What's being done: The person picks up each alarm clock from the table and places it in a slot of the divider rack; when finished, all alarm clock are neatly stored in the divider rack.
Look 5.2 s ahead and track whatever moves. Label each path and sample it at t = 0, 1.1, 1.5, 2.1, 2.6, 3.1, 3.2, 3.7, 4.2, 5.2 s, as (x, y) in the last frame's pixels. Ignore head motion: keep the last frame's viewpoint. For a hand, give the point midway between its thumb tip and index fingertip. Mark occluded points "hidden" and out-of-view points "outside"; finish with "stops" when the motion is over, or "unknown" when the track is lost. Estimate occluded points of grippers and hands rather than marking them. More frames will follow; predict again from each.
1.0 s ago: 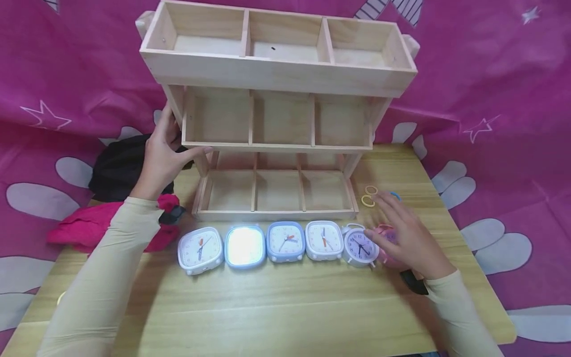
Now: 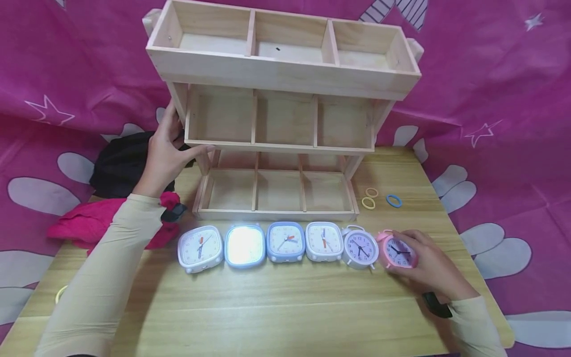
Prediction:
pink round alarm clock: (399, 252) (325, 190) stops
lavender round alarm clock: (360, 249) (360, 249) (360, 249) (360, 249) (359, 246) (361, 250) (362, 252) (371, 252) (309, 197) (275, 195)
right hand: (386, 253) (321, 196) (314, 203) (327, 203) (345, 244) (350, 252) (350, 254) (361, 251) (303, 201) (267, 203)

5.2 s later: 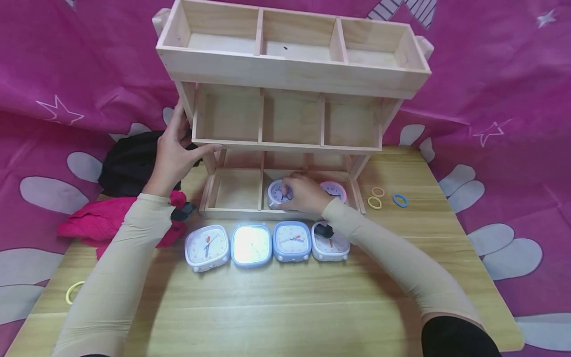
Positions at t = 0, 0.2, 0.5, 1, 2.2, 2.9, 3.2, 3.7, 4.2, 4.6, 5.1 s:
white square alarm clock: (330, 242) (330, 242) (330, 242) (328, 241) (333, 252) (246, 197) (234, 192) stops
right hand: (274, 203) (275, 200) (286, 202) (312, 239) (325, 258) (242, 204) (228, 198) (228, 198) (234, 198) (264, 221) (281, 253)

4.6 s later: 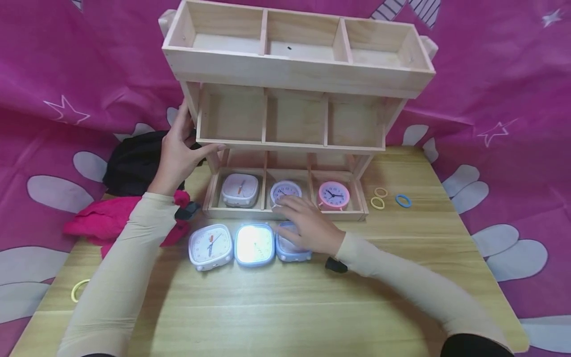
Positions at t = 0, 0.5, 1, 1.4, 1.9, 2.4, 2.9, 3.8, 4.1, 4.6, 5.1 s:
blue square alarm clock: (292, 243) (295, 245) (305, 259) (318, 226) (355, 123) stops
blue square alarm clock: (254, 244) (254, 244) (254, 244) (254, 244) (254, 244) (254, 244) (254, 244) (254, 244) (255, 244) (258, 254) (267, 211)
right hand: (267, 221) (284, 253) (296, 268) (315, 235) (351, 132) (345, 127) (344, 129) (246, 239) (247, 250) (254, 264) (264, 222)

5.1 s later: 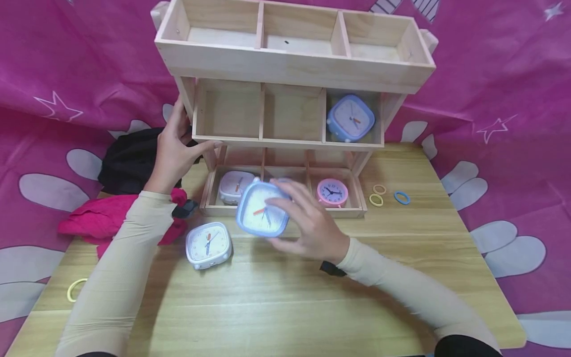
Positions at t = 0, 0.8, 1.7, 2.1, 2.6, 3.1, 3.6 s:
blue square alarm clock: (264, 209) (290, 111) (293, 116) stops
white square alarm clock: (208, 245) (208, 245) (208, 245) (208, 245) (211, 253) (225, 265) (227, 153)
right hand: (261, 220) (280, 122) (258, 145) (201, 238) (209, 260) (224, 273) (229, 169)

